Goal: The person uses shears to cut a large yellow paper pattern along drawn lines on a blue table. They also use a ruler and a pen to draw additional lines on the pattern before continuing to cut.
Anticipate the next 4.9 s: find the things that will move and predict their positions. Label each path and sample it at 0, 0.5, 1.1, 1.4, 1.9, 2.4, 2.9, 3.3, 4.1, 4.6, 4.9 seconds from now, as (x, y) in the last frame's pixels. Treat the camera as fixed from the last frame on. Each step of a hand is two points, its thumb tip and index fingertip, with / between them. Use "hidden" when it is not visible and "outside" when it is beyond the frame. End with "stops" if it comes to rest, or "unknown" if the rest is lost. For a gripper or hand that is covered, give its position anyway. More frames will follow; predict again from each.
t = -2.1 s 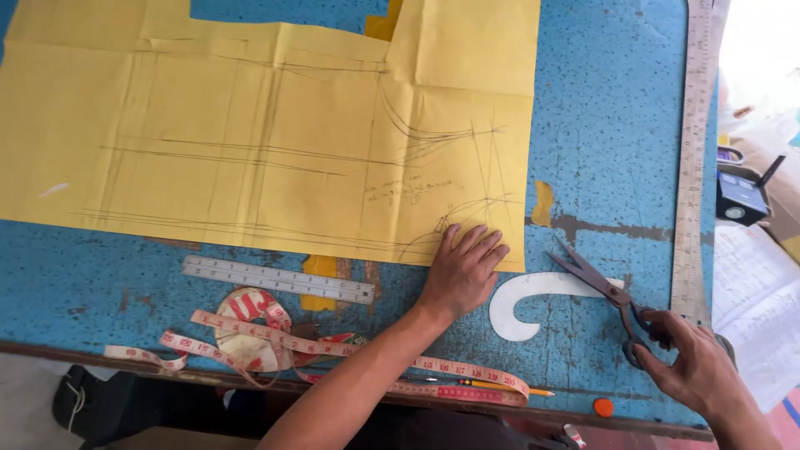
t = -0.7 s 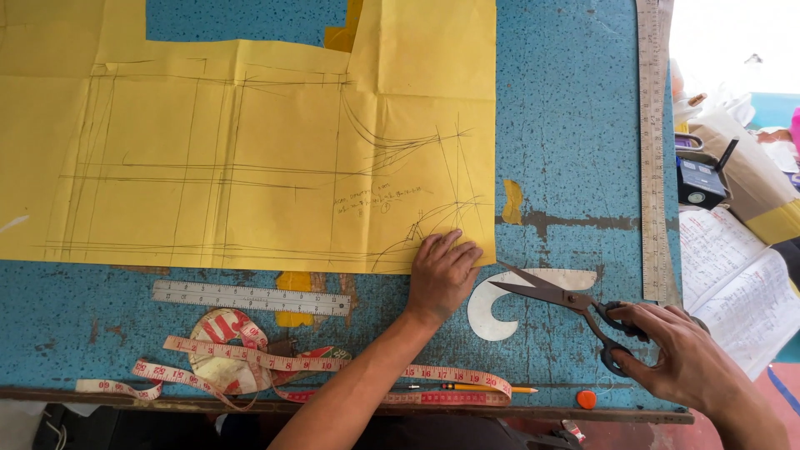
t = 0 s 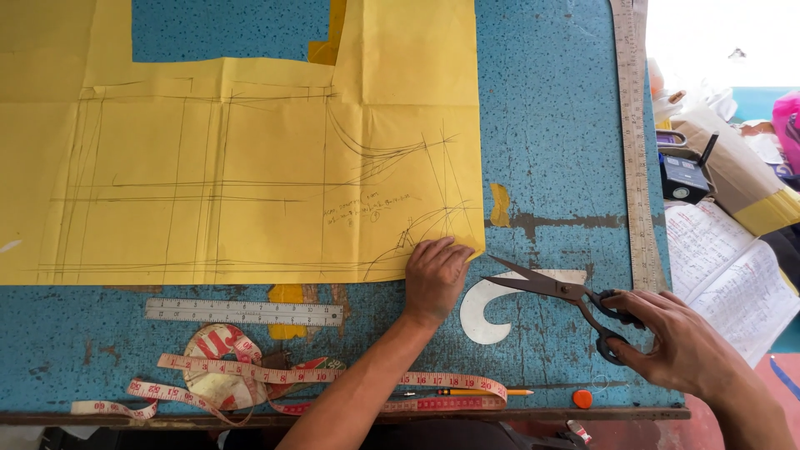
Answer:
large dark metal shears: (570, 291) (568, 289) (534, 278) (533, 277) (494, 277) (474, 279) (438, 279) (424, 282) (496, 286) (481, 285) (470, 283)
large yellow paper pattern: (231, 156) (233, 156) (232, 171) (232, 171) (232, 171) (232, 171) (232, 171) (232, 171) (227, 170) stops
left hand: (467, 260)/(472, 248) (466, 264)/(472, 249) (455, 235)/(459, 199) (454, 231)/(460, 200) (451, 229)/(459, 200) (455, 231)/(460, 202) (455, 233)/(459, 203) (397, 214)/(402, 183) (386, 273)/(394, 262) (389, 262)/(389, 263) (387, 262)/(386, 261)
right hand: (607, 343)/(602, 304) (612, 339)/(605, 299) (567, 317)/(559, 282) (569, 310)/(556, 283) (527, 308)/(517, 279) (496, 300)/(485, 277) (466, 301)/(453, 280) (456, 306)/(443, 285) (530, 325)/(521, 290) (522, 326)/(508, 289) (502, 322)/(494, 286)

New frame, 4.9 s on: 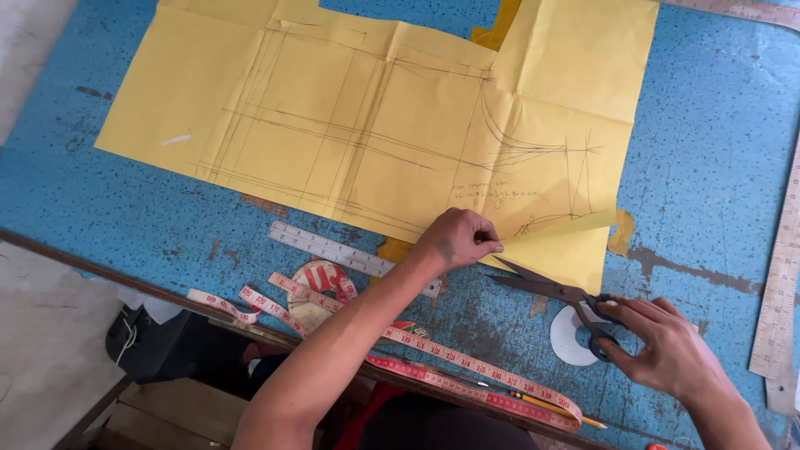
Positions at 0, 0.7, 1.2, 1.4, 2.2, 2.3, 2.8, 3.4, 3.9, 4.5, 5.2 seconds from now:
large dark metal shears: (572, 295) (512, 275) (463, 260) (458, 262) (401, 239) (395, 243) (373, 227) (324, 214) (299, 208) (264, 202) (211, 193)
large yellow paper pattern: (375, 122) (375, 126) (370, 125) (368, 121) (367, 116) (367, 120) (349, 114) (336, 110) (324, 112) (295, 104) (265, 87)
left hand: (501, 249)/(498, 248) (477, 230)/(488, 200) (479, 222)/(484, 199) (449, 207)/(463, 182) (433, 208)/(445, 173) (433, 208)/(444, 173) (345, 182)/(360, 143) (342, 179)/(357, 142) (334, 174)/(352, 139) (276, 163)/(295, 124) (275, 162)/(291, 123)
right hand: (599, 343)/(597, 306) (533, 305)/(528, 281) (481, 287)/(475, 265) (475, 289)/(470, 265) (418, 264)/(414, 243) (408, 266)/(402, 242) (391, 256)/(384, 230) (336, 241)/(329, 217) (313, 236)/(307, 216) (272, 227)/(269, 204) (215, 209)/(213, 188)

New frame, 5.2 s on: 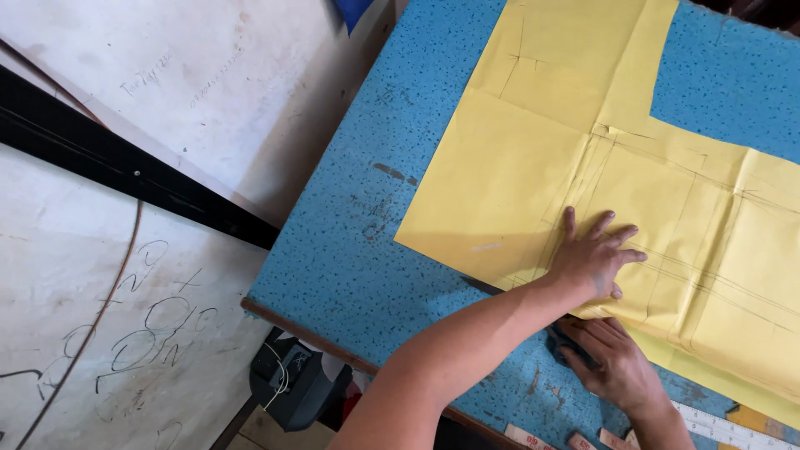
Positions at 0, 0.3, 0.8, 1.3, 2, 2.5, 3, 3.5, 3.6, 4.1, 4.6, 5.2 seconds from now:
large dark metal shears: (551, 328) (527, 318) (477, 286) (480, 316) (493, 338) (492, 325) (499, 303) (514, 271) (520, 260) (531, 237) (541, 213) (564, 170)
large yellow paper pattern: (662, 231) (654, 223) (690, 237) stops
left hand: (616, 297)/(643, 257) (615, 297)/(641, 257) (605, 269)/(630, 261) (613, 260)/(631, 228) (498, 279)/(508, 261) (498, 273)/(508, 257) (506, 232)/(518, 223) (502, 195)/(513, 185) stops
right hand: (560, 349)/(559, 324) (538, 338)/(540, 324) (509, 332)/(510, 334) (480, 352)/(492, 324) (487, 370)/(479, 374) (477, 365)/(472, 363) (484, 338)/(479, 339) (494, 300)/(491, 305) (497, 291)/(495, 293) (508, 262)/(507, 262) (521, 237)/(519, 241) (545, 186)/(541, 194)

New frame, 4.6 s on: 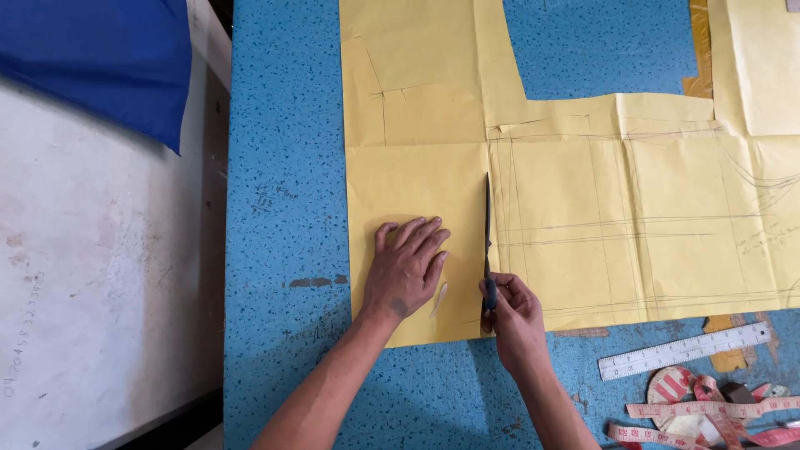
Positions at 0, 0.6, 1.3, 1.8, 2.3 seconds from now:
large dark metal shears: (488, 250) (487, 200) (487, 218) (489, 205) (491, 187)
left hand: (444, 254)/(445, 233) (446, 253)/(449, 233) (452, 224)/(452, 201) (458, 168)/(447, 132) (464, 170)/(448, 135)
right hand: (482, 283)/(482, 286) (478, 224)/(478, 231) (481, 249)/(481, 259) (484, 233)/(487, 247) (483, 213)/(482, 216)

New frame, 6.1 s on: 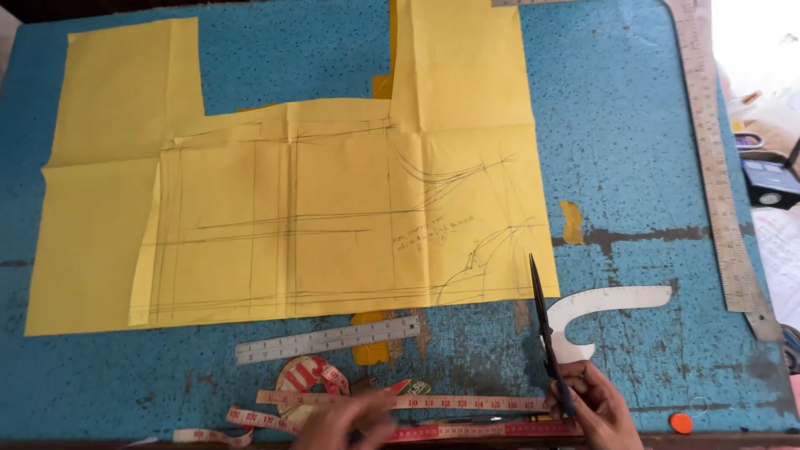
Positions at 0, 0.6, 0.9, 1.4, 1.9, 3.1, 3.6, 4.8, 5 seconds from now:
large dark metal shears: (549, 339) (546, 352) (537, 354) (545, 355) (549, 353) (508, 325) (506, 326) (476, 282) (469, 274)
large yellow paper pattern: (294, 194) (266, 196) (262, 200) (266, 202) stops
left hand: (395, 426)/(395, 397) (422, 231)/(399, 190) (476, 282)/(472, 239) (498, 282)/(495, 250) (502, 255)/(496, 258) (473, 239)/(475, 217) (472, 238)/(475, 217) (460, 220)/(471, 202) (458, 218)/(470, 200)
right hand: (563, 380)/(553, 375) (564, 394)/(557, 393) (562, 389)/(554, 389) (572, 402)/(562, 397) (570, 400)/(563, 395) (519, 366)/(514, 365) (514, 366)/(511, 364) (462, 315)/(463, 314) (453, 301)/(454, 299)

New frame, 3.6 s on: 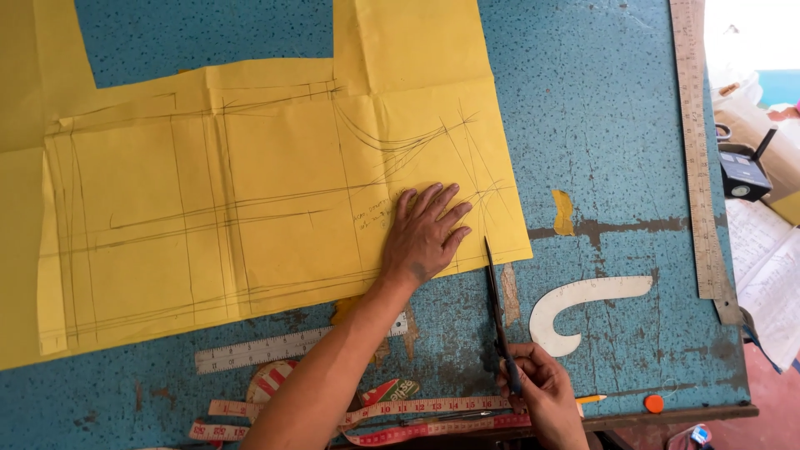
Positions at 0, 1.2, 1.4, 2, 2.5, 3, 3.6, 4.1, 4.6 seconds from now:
large dark metal shears: (498, 318) (470, 275) (463, 267) (449, 250) (456, 232) (477, 232) (514, 260) (512, 245) (501, 217)
left hand: (467, 228)/(468, 204) (454, 209)/(466, 189) (453, 206)/(466, 186) (449, 200)/(463, 184) (450, 200)/(464, 186) (452, 207)/(463, 190) (458, 197)/(452, 170) stops
right hand: (507, 359)/(503, 356) (456, 310)/(457, 308) (446, 295)/(448, 293) (430, 268)/(428, 270) (437, 246)/(433, 252) (459, 253)/(456, 258) (531, 294)/(524, 300) (531, 285)/(525, 286) (520, 256)/(514, 258)

